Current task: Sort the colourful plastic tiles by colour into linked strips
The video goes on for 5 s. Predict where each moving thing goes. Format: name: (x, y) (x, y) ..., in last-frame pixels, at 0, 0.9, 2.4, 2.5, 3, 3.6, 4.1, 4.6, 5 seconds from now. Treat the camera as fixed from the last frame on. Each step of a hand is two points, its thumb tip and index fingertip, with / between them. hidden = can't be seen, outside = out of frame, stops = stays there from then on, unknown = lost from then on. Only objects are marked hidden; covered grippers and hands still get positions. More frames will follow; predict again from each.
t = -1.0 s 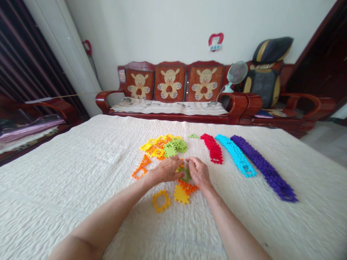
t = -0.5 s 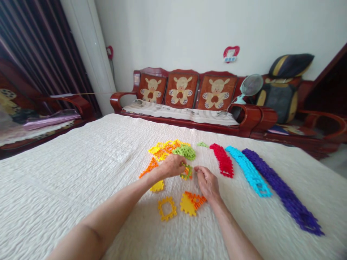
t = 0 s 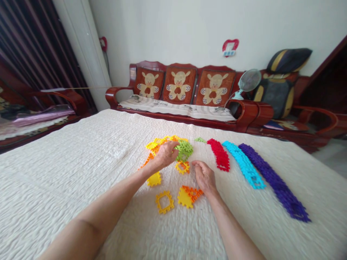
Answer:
green triangular tile: hidden hidden hidden hidden (190, 148) (202, 150) (202, 148) (205, 141) (199, 140)
green square frame tile: (182, 155) (188, 160) stops
solid yellow square tile: (185, 198) (172, 190) (172, 187) stops
orange triangular tile: (192, 193) (181, 184) (174, 175) stops
left hand: (175, 149)/(179, 145) (177, 187)/(181, 183) (163, 134)/(164, 136) (163, 134)/(164, 137) stops
right hand: (197, 164)/(192, 163) (200, 162)/(194, 161) (198, 158)/(194, 155) (196, 151)/(194, 146) (188, 150)/(189, 141) (208, 150)/(200, 140) (201, 152)/(201, 146) (205, 145)/(203, 137) (204, 144)/(197, 136)

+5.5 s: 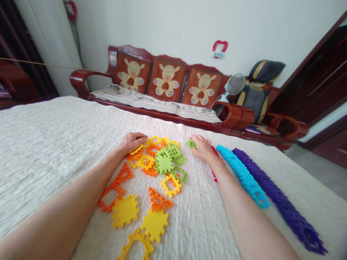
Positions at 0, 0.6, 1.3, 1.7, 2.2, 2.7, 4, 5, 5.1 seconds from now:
green lattice square tile: (174, 150) (176, 151) (185, 142) (195, 144) (192, 145) (192, 145) hidden hidden hidden
green cut-out square tile: hidden hidden hidden (171, 147) (171, 147) (171, 147) (193, 145) stops
right hand: (196, 148)/(188, 138) (177, 158)/(171, 145) (181, 148)/(179, 137) (197, 148)/(196, 137) (200, 151)/(190, 140) (200, 149)/(190, 137) (195, 149)/(190, 137) (172, 165)/(164, 150) (167, 176)/(158, 156)

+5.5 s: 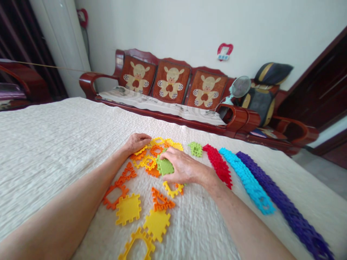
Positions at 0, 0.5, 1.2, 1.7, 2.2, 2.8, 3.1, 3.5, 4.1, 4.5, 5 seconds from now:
solid green square tile: (166, 167) (197, 151) (197, 150) (197, 150) hidden hidden hidden hidden hidden hidden hidden
green openwork tile: hidden (165, 160) (165, 160) (166, 160) (196, 155) (195, 151) (195, 151) (195, 151) (195, 151) (195, 151) hidden
green window square tile: hidden (181, 160) (181, 160) (181, 160) (181, 160) (181, 160) (179, 160) (196, 147) (198, 168) (200, 172) (198, 158)
right hand: (165, 178)/(161, 164) (196, 159)/(195, 149) (173, 159)/(168, 146) (172, 163)/(158, 153) (201, 162)/(194, 154) (182, 165)/(177, 156) (181, 167)/(175, 158) (196, 150)/(192, 137) (202, 169)/(190, 164) (204, 180)/(194, 166) (202, 166)/(196, 151)

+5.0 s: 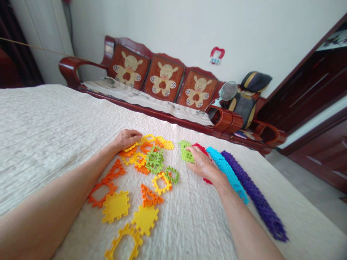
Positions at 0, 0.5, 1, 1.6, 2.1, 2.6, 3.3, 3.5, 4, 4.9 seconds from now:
green square frame tile: (172, 175) (172, 175) (172, 172) (181, 171) (180, 173) (177, 174) (188, 158) (186, 157) (188, 159) (188, 159)
green round-hole tile: hidden hidden hidden hidden hidden hidden hidden (155, 159) (154, 160) (162, 154)
right hand: (190, 163)/(186, 149) (178, 177)/(171, 163) (172, 179)/(163, 166) (190, 175)/(182, 170) (189, 179)/(178, 173) (183, 182)/(175, 176) (192, 165)/(186, 153) (185, 162)/(178, 150) (153, 170)/(150, 153) (170, 153)/(165, 155)

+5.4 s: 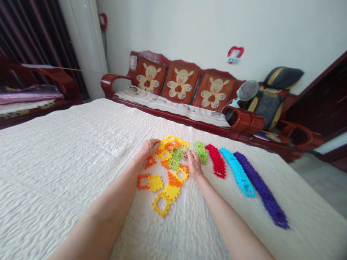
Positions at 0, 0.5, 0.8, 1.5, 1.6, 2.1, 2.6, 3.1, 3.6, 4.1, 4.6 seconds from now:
green round-hole tile: (180, 154) (183, 152) (196, 166) (200, 172) (201, 172) (201, 174) (204, 159) (203, 161) (202, 158) stops
solid yellow square tile: (185, 145) (185, 145) (185, 145) (185, 145) (185, 145) (185, 145) (185, 145) (185, 145) (180, 144) (162, 141) (163, 143)
left hand: (158, 143)/(162, 143) (158, 143)/(161, 143) (159, 143)/(161, 143) (158, 143)/(160, 143) (159, 143)/(160, 143) (158, 143)/(160, 143) (158, 143)/(160, 143) (158, 143)/(160, 143) (159, 140)/(161, 141) (156, 136)/(158, 135) (156, 136)/(158, 137)
right hand: (188, 151)/(183, 152) (188, 152)/(184, 152) (201, 170)/(195, 165) (199, 177)/(198, 167) (198, 176)/(201, 166) (200, 180)/(197, 169) (201, 162)/(203, 154) (199, 163)/(202, 155) (179, 146)/(181, 141) (162, 138)/(163, 136) (182, 154)/(178, 148)

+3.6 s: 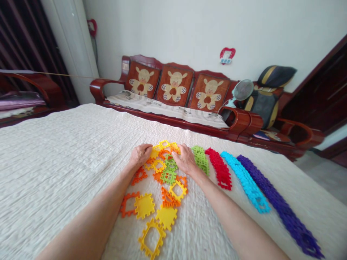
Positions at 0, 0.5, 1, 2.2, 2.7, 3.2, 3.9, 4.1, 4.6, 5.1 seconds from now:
green arch frame tile: (172, 165) (172, 165) (172, 165) (178, 159) (179, 163) (186, 156) (204, 172) stops
solid yellow square tile: (176, 150) (155, 148) (156, 150) stops
left hand: (151, 148)/(154, 148) (146, 143)/(149, 142) (147, 143)/(150, 144) stops
right hand: (174, 153)/(176, 147) (153, 145)/(155, 142) (177, 163)/(173, 156) (179, 161)/(174, 152) (182, 169)/(172, 154) (187, 161)/(181, 149) (205, 179)/(200, 162) (206, 180)/(200, 161) (179, 173)/(175, 163) (164, 166)/(167, 155)

